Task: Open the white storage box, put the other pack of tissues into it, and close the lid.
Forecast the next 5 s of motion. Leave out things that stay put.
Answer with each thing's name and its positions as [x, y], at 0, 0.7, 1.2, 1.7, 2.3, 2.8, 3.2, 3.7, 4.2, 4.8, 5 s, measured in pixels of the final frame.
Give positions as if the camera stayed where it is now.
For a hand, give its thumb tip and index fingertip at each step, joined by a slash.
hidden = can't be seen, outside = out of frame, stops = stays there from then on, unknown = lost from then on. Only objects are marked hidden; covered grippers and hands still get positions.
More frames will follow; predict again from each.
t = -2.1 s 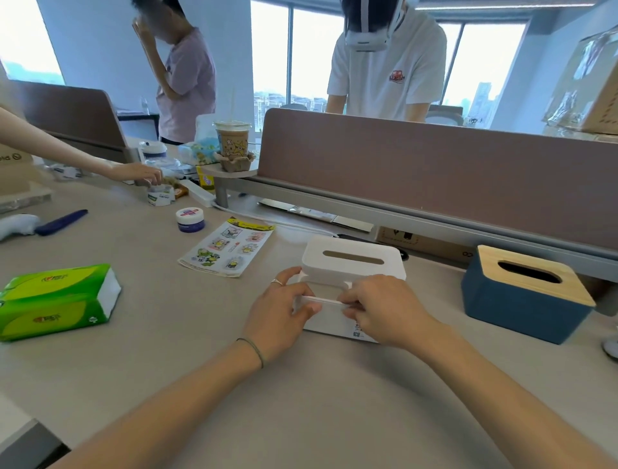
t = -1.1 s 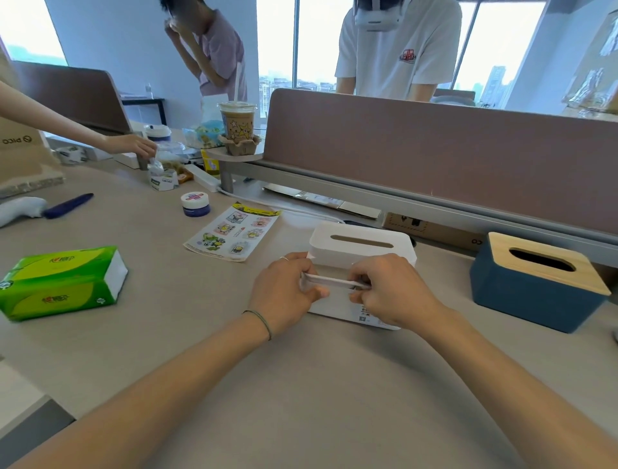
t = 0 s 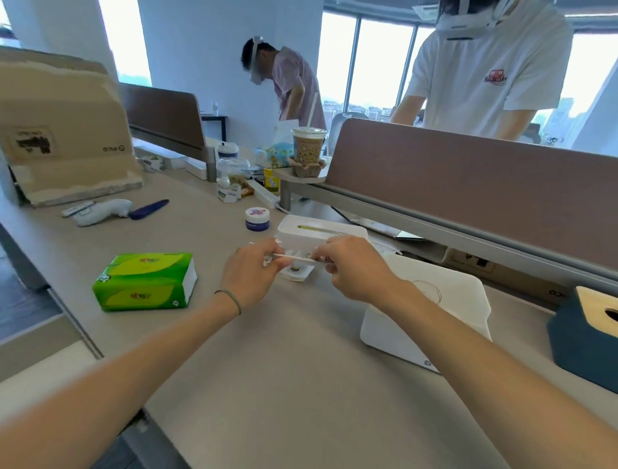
white slotted lid: [318, 239] [310, 263] [314, 271] stops
green tissue pack: [146, 281] [146, 281] [146, 281] [146, 281] [151, 280] [204, 265] [312, 255] [424, 264] [429, 278] [415, 282] [423, 278]
left hand: [288, 256]/[282, 261] [282, 278]/[275, 278] [269, 258]/[268, 249] [167, 261]/[151, 242] [145, 299]/[145, 252] [196, 284]/[196, 235] [306, 272]/[307, 222] [422, 281]/[417, 230] [430, 291]/[425, 244] [422, 272]/[412, 245] [366, 252]/[366, 236]
right hand: [333, 266]/[313, 260] [315, 280]/[304, 277] [290, 266]/[281, 261] [184, 284]/[185, 244] [165, 301]/[165, 251] [215, 288]/[216, 236] [326, 282]/[323, 225] [439, 295]/[435, 238] [446, 304]/[448, 249] [415, 269]/[423, 235] [376, 262]/[373, 235]

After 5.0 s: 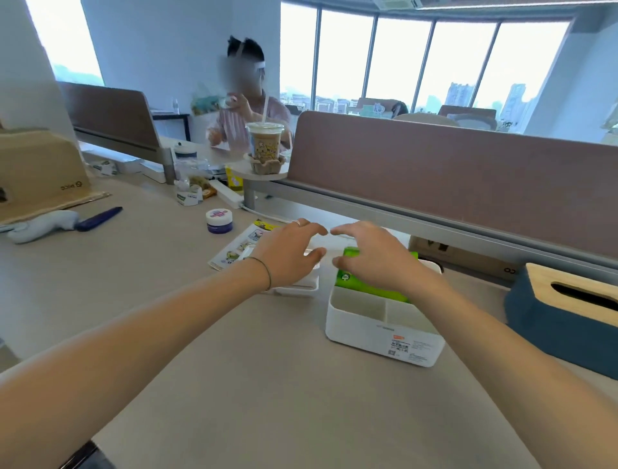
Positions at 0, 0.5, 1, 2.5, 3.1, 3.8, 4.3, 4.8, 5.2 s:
white slotted lid: [293, 276] [277, 267] [279, 268] [391, 277] stops
left hand: [325, 248]/[325, 231] [266, 264]/[274, 251] [268, 266]/[275, 256] [374, 276]/[382, 265] [378, 277]/[383, 266] [381, 271]/[382, 264] [379, 277]/[381, 269] [389, 271]/[386, 253] [391, 273]/[387, 255]
right hand: [334, 257]/[330, 230] [296, 268]/[296, 259] [293, 271]/[285, 258] [408, 288]/[403, 270] [406, 289]/[403, 270] [405, 286]/[401, 269] [400, 288]/[400, 276] [404, 273]/[406, 255] [404, 274]/[407, 257]

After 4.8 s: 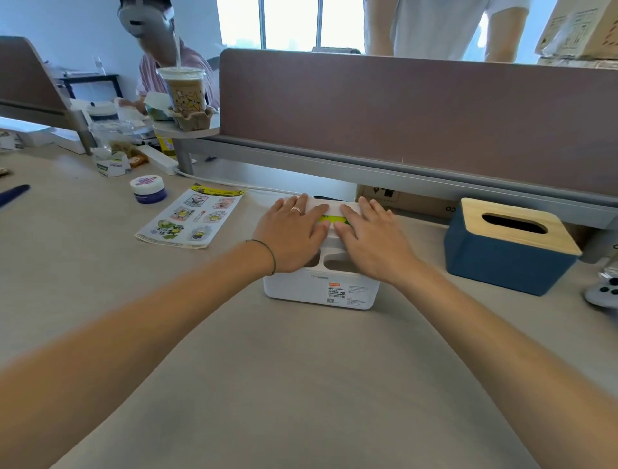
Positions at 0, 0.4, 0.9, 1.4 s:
white slotted lid: [330, 231] [330, 231] [331, 227] [383, 207]
green tissue pack: [333, 220] [333, 220] [331, 217] [382, 200]
white storage box: [323, 278] [323, 278] [326, 271] [374, 247]
left hand: [324, 220]/[324, 202] [327, 222]/[325, 204] [287, 215]/[296, 209] [343, 186]/[356, 192]
right hand: [340, 220]/[344, 202] [340, 222]/[345, 204] [373, 238]/[369, 217] [422, 216]/[425, 200]

